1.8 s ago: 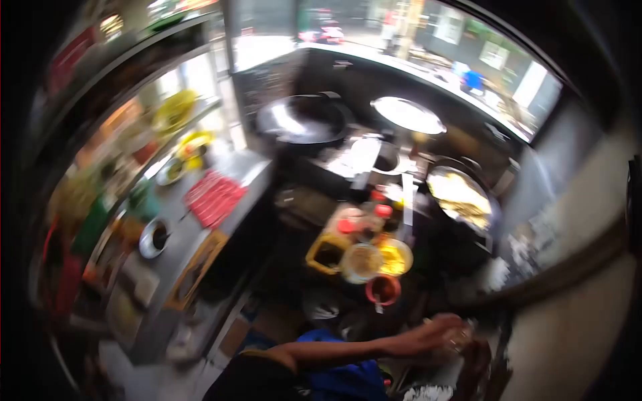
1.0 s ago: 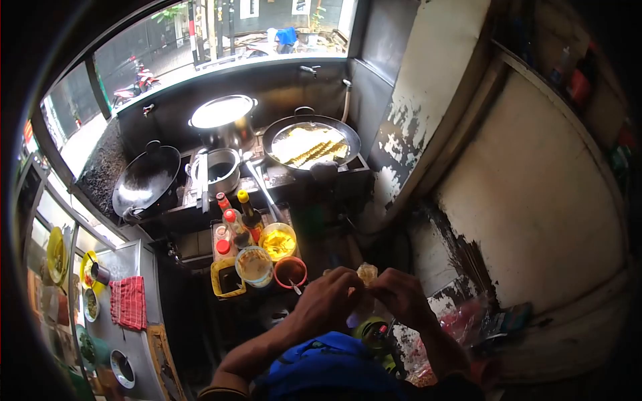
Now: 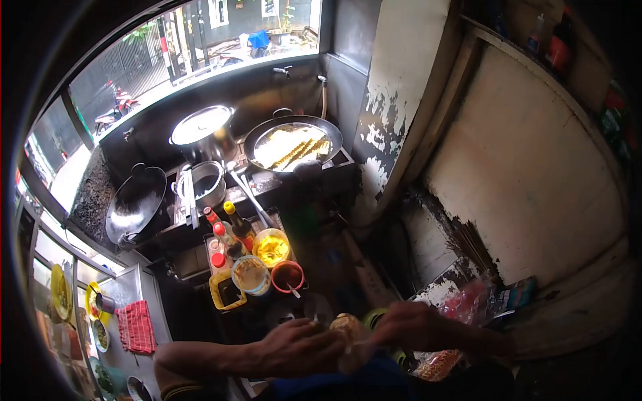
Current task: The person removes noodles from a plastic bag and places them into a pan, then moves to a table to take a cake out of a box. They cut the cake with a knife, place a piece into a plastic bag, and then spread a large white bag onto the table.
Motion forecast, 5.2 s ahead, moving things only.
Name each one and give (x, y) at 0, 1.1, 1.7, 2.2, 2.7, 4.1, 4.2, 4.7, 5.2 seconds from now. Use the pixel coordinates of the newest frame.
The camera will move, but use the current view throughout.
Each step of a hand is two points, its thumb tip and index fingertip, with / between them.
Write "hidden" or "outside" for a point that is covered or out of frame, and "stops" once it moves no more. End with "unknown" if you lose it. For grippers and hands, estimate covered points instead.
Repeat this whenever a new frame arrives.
clear plastic noodle bag with red print: (349, 341) (369, 286) (350, 263) (318, 268) (332, 294) (279, 192) (283, 176) (271, 119) (270, 101)
dried yellow noodle blocks: (347, 333) (363, 285) (345, 253) (322, 266) (340, 286) (300, 194) (297, 176) (274, 127) (276, 113)
left hand: (332, 358)/(337, 344) (334, 269)/(348, 254) (346, 276)/(332, 251) (297, 250)/(307, 250) (313, 271)/(328, 263) (241, 226)/(250, 213) (275, 221)/(256, 200) (263, 135)/(250, 131) (254, 103)/(243, 105)
right hand: (381, 345)/(378, 340) (408, 261)/(402, 261) (425, 246)/(414, 246) (431, 251)/(426, 251) (355, 276)/(350, 255) (288, 166)/(294, 157) (287, 143)/(293, 135) (299, 88)/(286, 96) (299, 92)/(295, 91)

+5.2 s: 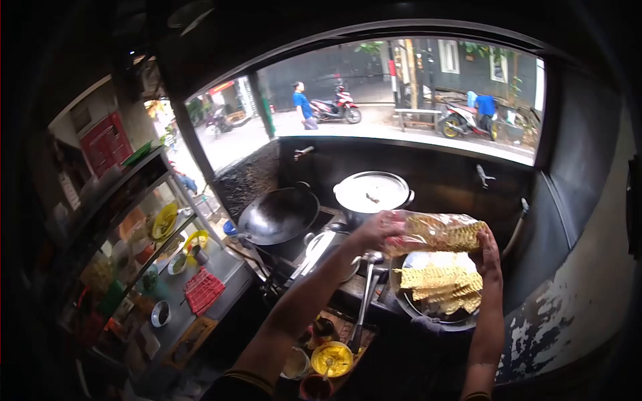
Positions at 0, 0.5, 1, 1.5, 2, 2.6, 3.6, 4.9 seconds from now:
clear plastic noodle bag with red print: (429, 233) (451, 224) (456, 235) (435, 273) outside hidden hidden hidden
dried yellow noodle blocks: (444, 236) (443, 264) (449, 274) stops
left hand: (404, 229)/(399, 217) (436, 230)/(454, 208) (434, 237)/(450, 227) (390, 303)/(397, 292) outside unknown
right hand: (480, 229)/(479, 221) (474, 244)/(487, 242) (503, 277)/(504, 269) outside unknown

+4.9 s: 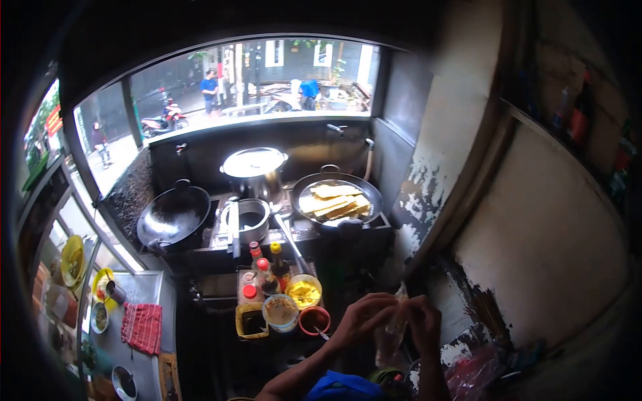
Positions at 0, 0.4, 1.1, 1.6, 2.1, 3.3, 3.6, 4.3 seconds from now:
clear plastic noodle bag with red print: (392, 329) (387, 317) (391, 342) (376, 352) (379, 353) hidden hidden (393, 343)
dried yellow noodle blocks: (392, 329) (387, 319) (392, 339) (377, 354) (380, 355) hidden hidden (393, 344)
left hand: (386, 307)/(392, 298) (382, 318)/(386, 307) (375, 337)/(376, 320) (371, 338)/(381, 317) (364, 330)/(372, 321) (370, 331)/(382, 329) (381, 330)/(394, 324) (375, 325)/(389, 316)
right hand: (405, 307)/(406, 306) (400, 313)/(402, 310) (418, 323)/(420, 323) (400, 332)/(401, 330) (403, 333)/(407, 329) (393, 332)/(385, 332) (413, 326)/(406, 324) (410, 326)/(405, 326)

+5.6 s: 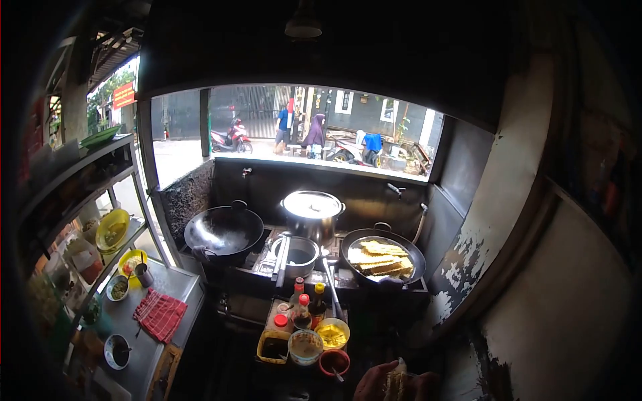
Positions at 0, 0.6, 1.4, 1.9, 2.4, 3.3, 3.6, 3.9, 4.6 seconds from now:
clear plastic noodle bag with red print: (396, 383) (388, 375) (393, 371) (405, 365) (391, 364) (370, 349) (371, 345) (359, 339) (335, 313)
dried yellow noodle blocks: (396, 386) (389, 378) (394, 375) (404, 368) (390, 366) (364, 350) (366, 345) (350, 337) (324, 308)
left hand: (401, 385)/(397, 364) (379, 370)/(393, 363) (383, 369)/(393, 359) (373, 362)/(387, 347) (387, 356)/(415, 368) (353, 351)/(374, 342) (359, 343)/(376, 340) (348, 341)/(360, 334) (324, 313)/(330, 307)
right hand: (431, 375)/(422, 380) (416, 373)/(408, 371) (430, 372)/(411, 370) (450, 364)/(431, 364) (424, 375)/(414, 373) (423, 391)/(443, 375) (402, 379)/(417, 362) (384, 371)/(397, 353) (356, 345)/(366, 328)

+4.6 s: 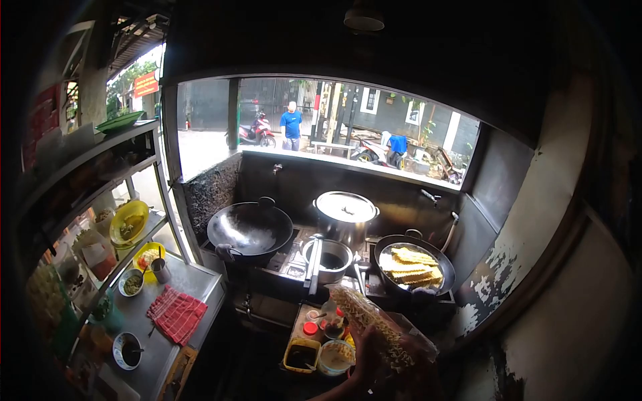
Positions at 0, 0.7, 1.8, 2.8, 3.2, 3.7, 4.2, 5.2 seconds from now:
clear plastic noodle bag with red print: (381, 329) (425, 251) (454, 207) (439, 202) (426, 224) (435, 237) (437, 243) (429, 268)
dried yellow noodle blocks: (377, 327) (399, 270) (406, 270) (419, 265) stops
left hand: (369, 329)/(374, 322) (423, 254)/(407, 241) (448, 222)/(451, 203) (443, 217)/(433, 201) (426, 222)/(411, 222) (429, 229)/(421, 232) (428, 236)/(421, 239) (424, 260)/(429, 263)
right hand: (402, 363)/(414, 346) (446, 271)/(449, 258) (441, 264)/(443, 254) (454, 267)/(451, 258) (446, 273)/(441, 269) (454, 267)/(451, 259) (453, 272)/(461, 256) (444, 292)/(444, 279)

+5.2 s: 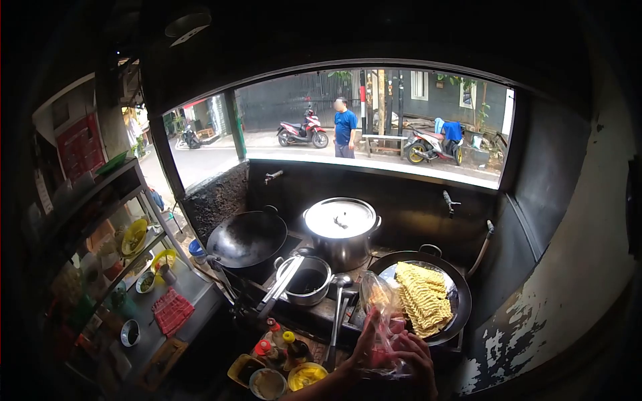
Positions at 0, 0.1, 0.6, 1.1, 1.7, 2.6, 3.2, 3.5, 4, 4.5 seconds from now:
clear plastic noodle bag with red print: (382, 326) (380, 326) outside outside outside hidden hidden hidden hidden hidden
left hand: (375, 315)/(394, 315) (377, 325)/(377, 311) outside outside outside unknown
right hand: (391, 367)/(402, 347) (383, 371)/(390, 357) outside outside outside unknown

